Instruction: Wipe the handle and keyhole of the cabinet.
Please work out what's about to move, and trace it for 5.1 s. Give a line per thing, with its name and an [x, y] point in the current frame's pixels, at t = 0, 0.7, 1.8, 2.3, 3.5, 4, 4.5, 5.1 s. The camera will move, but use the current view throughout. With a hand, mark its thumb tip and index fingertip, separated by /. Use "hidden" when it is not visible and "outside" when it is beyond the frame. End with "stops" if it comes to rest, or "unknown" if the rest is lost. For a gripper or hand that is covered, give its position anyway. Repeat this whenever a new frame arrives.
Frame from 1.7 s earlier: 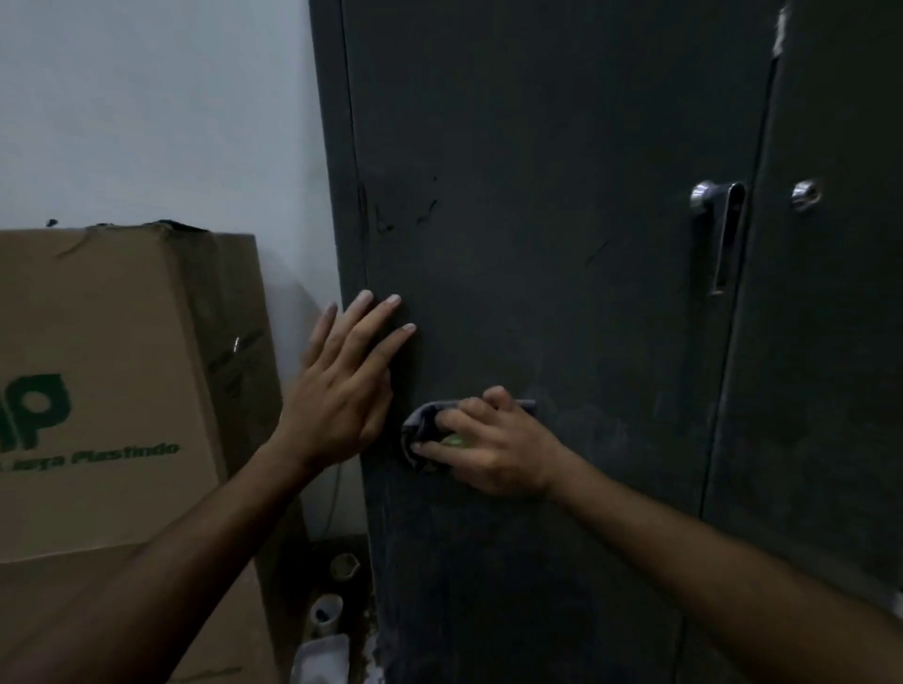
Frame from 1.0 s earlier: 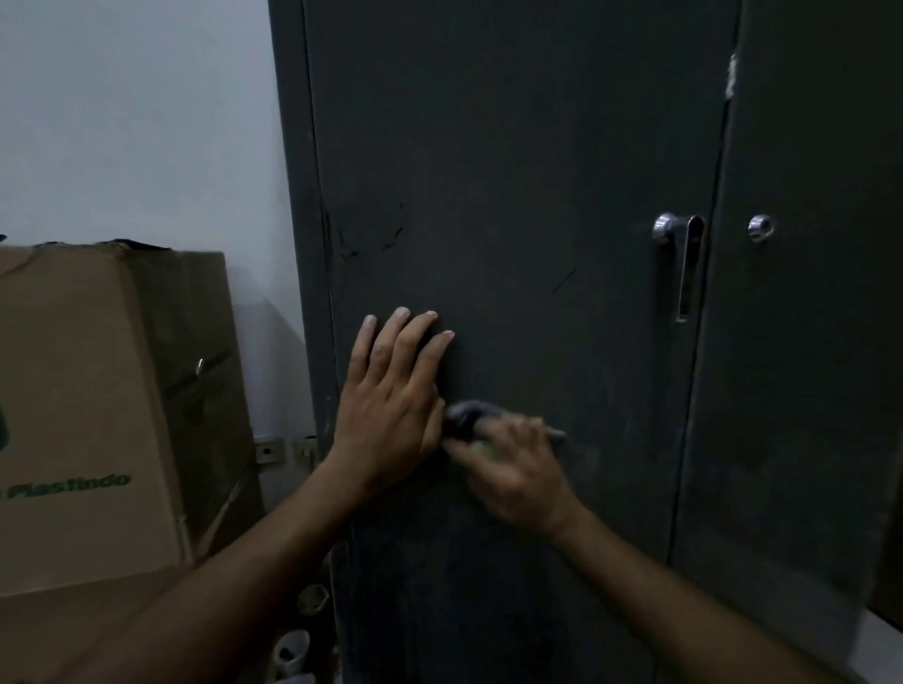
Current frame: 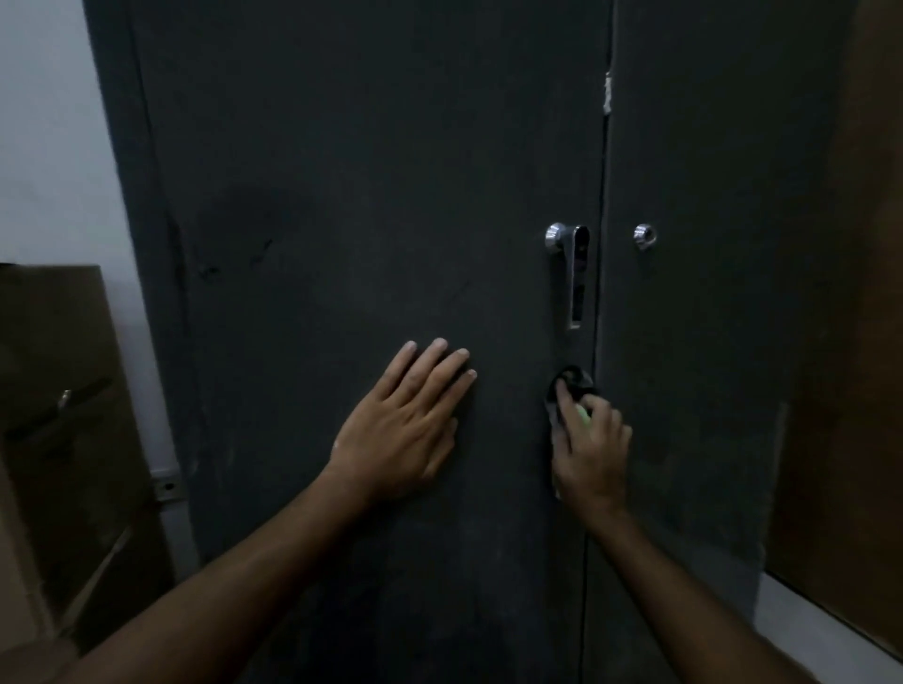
gray and green cleaning cloth: [571, 410] [614, 432] [729, 394] [757, 432] [752, 485] [748, 457] [675, 514] [689, 468]
left hand: [452, 416]/[462, 361] [593, 415]/[596, 365] [628, 400]/[635, 344] [629, 402]/[634, 346] [633, 439]/[652, 390] [629, 441]/[651, 393] [634, 442]/[655, 392] [645, 438]/[650, 397]
right hand: [557, 419]/[564, 379] [602, 447]/[606, 409] [723, 392]/[735, 376] [761, 421]/[774, 412] [800, 461]/[793, 465] [736, 456]/[750, 442] [666, 513]/[669, 481] [674, 483]/[701, 445]

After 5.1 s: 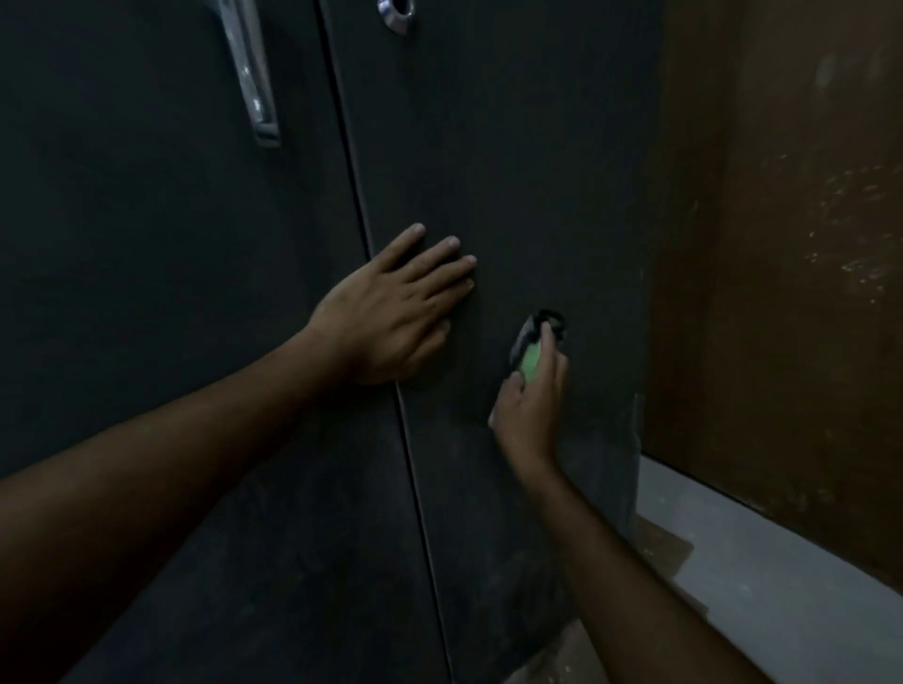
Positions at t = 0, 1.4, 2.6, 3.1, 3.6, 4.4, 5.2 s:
gray and green cleaning cloth: [531, 360] [244, 519] [34, 498] outside outside outside outside
left hand: [447, 321]/[460, 271] [15, 513]/outside outside unknown
right hand: [514, 380]/[542, 330] [236, 544]/[198, 507] outside unknown

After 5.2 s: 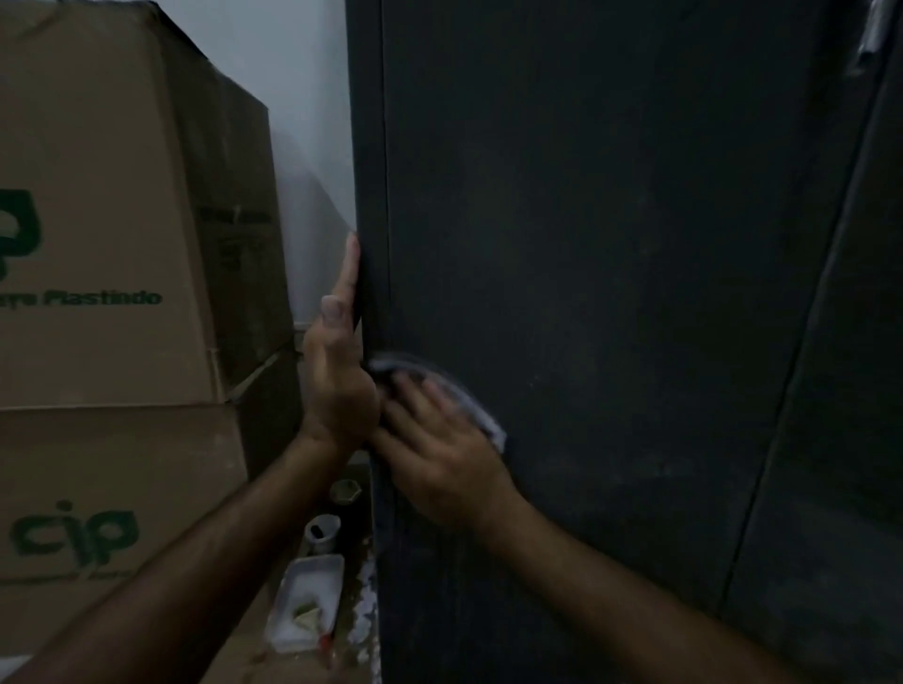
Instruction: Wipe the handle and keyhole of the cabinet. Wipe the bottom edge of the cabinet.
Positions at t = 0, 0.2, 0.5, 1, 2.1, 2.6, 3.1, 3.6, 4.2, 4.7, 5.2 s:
gray and green cleaning cloth: [430, 402] [496, 405] [478, 437] [529, 428] [570, 454] [653, 536] [577, 597] [600, 583] [635, 611] [677, 579] [619, 568]
left hand: [333, 292]/[350, 250] [388, 335]/[358, 276] [408, 362]/[360, 300] [430, 376]/[367, 311] [567, 451]/[529, 375] [603, 448]/[588, 458] [569, 487]/[608, 493] [551, 441]/[598, 472] [582, 507]/[597, 464] [670, 533]/[653, 553] [616, 523]/[628, 517]
right hand: [390, 441]/[369, 406] [484, 441]/[459, 416] [469, 473]/[440, 442] [518, 462]/[494, 427] [558, 387]/[552, 367] [649, 423]/[621, 430] [636, 550]/[612, 501] [630, 548]/[648, 555] [669, 614]/[645, 601] [699, 522]/[646, 479] [667, 489]/[655, 491]

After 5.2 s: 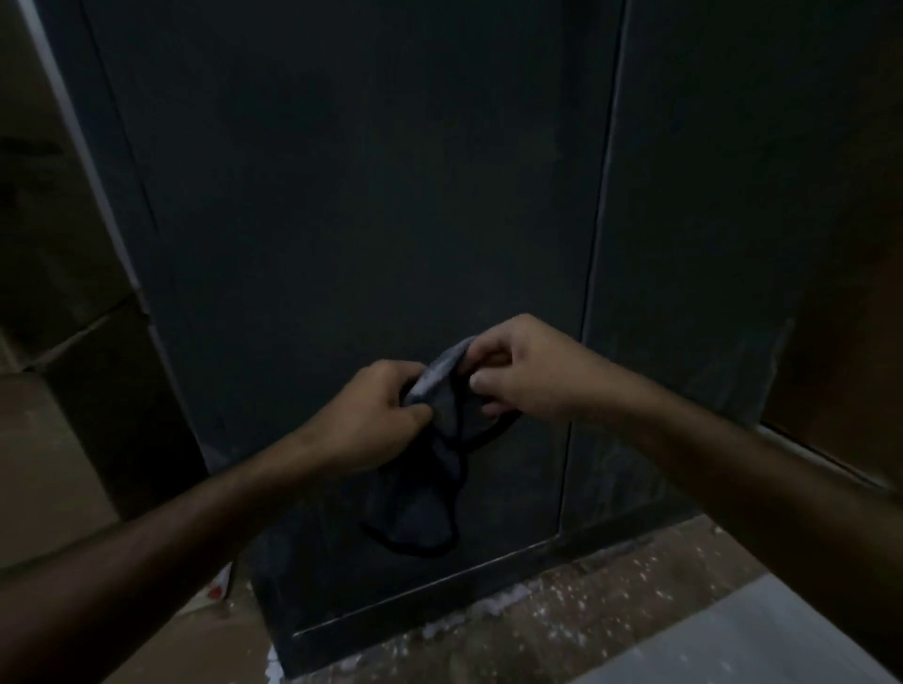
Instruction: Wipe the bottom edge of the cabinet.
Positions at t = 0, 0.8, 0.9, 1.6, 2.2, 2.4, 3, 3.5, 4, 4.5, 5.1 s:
gray and green cleaning cloth: [430, 451] [430, 443] [430, 446] [445, 411] [389, 453] [380, 454] [420, 423] [445, 422] [426, 420] [314, 434] [223, 505]
left hand: [430, 415]/[443, 408] [419, 362]/[441, 364] [421, 362]/[441, 342] [396, 392]/[401, 379] [370, 387]/[403, 376] [348, 396]/[390, 360] [383, 386]/[371, 380] [405, 401]/[414, 346] [392, 439]/[391, 425] [312, 410]/[325, 387] [150, 345]/[187, 347]
right hand: [468, 376]/[458, 380] [484, 366]/[489, 366] [487, 365]/[498, 359] [455, 409]/[484, 393] [443, 418]/[408, 445] [438, 420]/[421, 414] [456, 378]/[460, 376] [479, 350]/[478, 343] [452, 432]/[456, 421] [326, 411]/[319, 377] [240, 506]/[220, 490]

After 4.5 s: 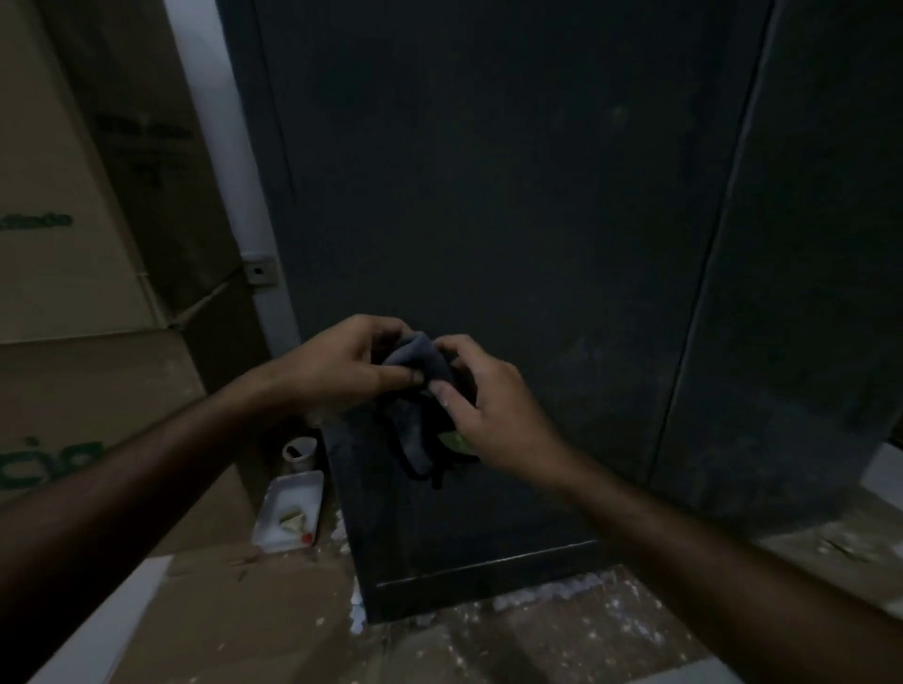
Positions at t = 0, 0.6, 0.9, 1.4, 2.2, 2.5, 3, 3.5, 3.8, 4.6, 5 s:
gray and green cleaning cloth: [420, 402] [329, 460] [336, 382] [412, 427] [481, 404] [596, 337] [590, 383] [666, 380] [691, 336] [770, 377] [830, 370]
left hand: [419, 379]/[430, 358] [278, 310]/[307, 313] [280, 340]/[312, 337] [307, 355]/[318, 345] [424, 386]/[434, 325] [454, 384]/[459, 323] [552, 374]/[572, 318] [655, 337]/[683, 277] [693, 319]/[714, 264] [758, 321]/[769, 278] [763, 321]/[773, 273]
right hand: [433, 381]/[427, 348] [343, 462]/[326, 446] [351, 398]/[333, 372] [410, 432]/[395, 418] [494, 406]/[492, 377] [596, 361]/[611, 338] [596, 406]/[600, 375] [661, 396]/[673, 373] [693, 338]/[700, 331] [778, 377]/[794, 354] [821, 386]/[842, 359]

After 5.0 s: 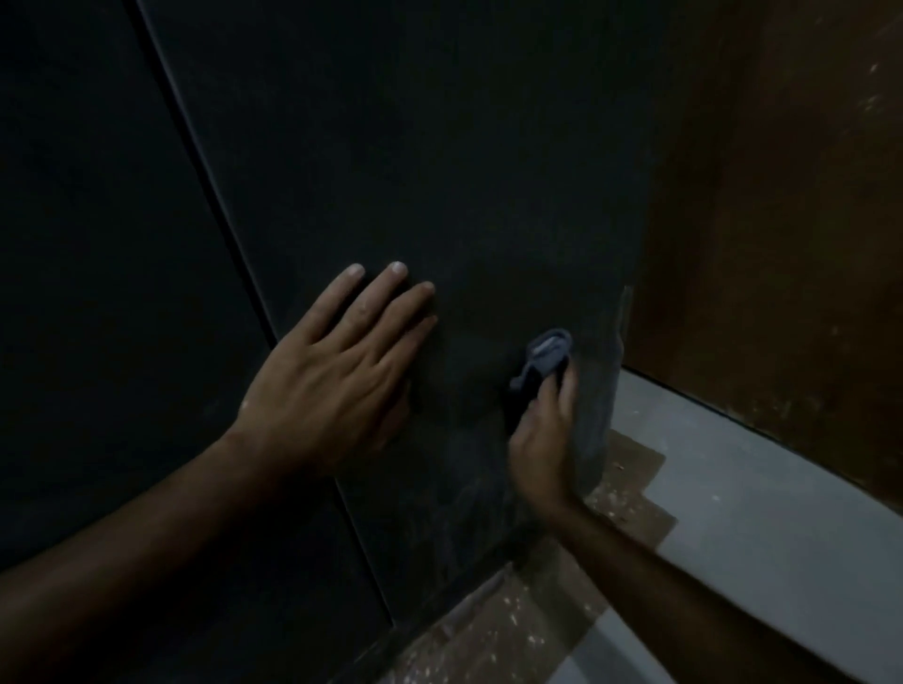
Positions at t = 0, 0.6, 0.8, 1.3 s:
gray and green cleaning cloth: [539, 374] [604, 288] [606, 300] [627, 313]
left hand: [409, 375]/[412, 300] [414, 380]/[422, 306] [414, 381]/[422, 305] [412, 387]/[427, 312]
right hand: [534, 395]/[548, 358] [592, 296]/[622, 285] [596, 307]/[627, 300] [632, 312]/[653, 313]

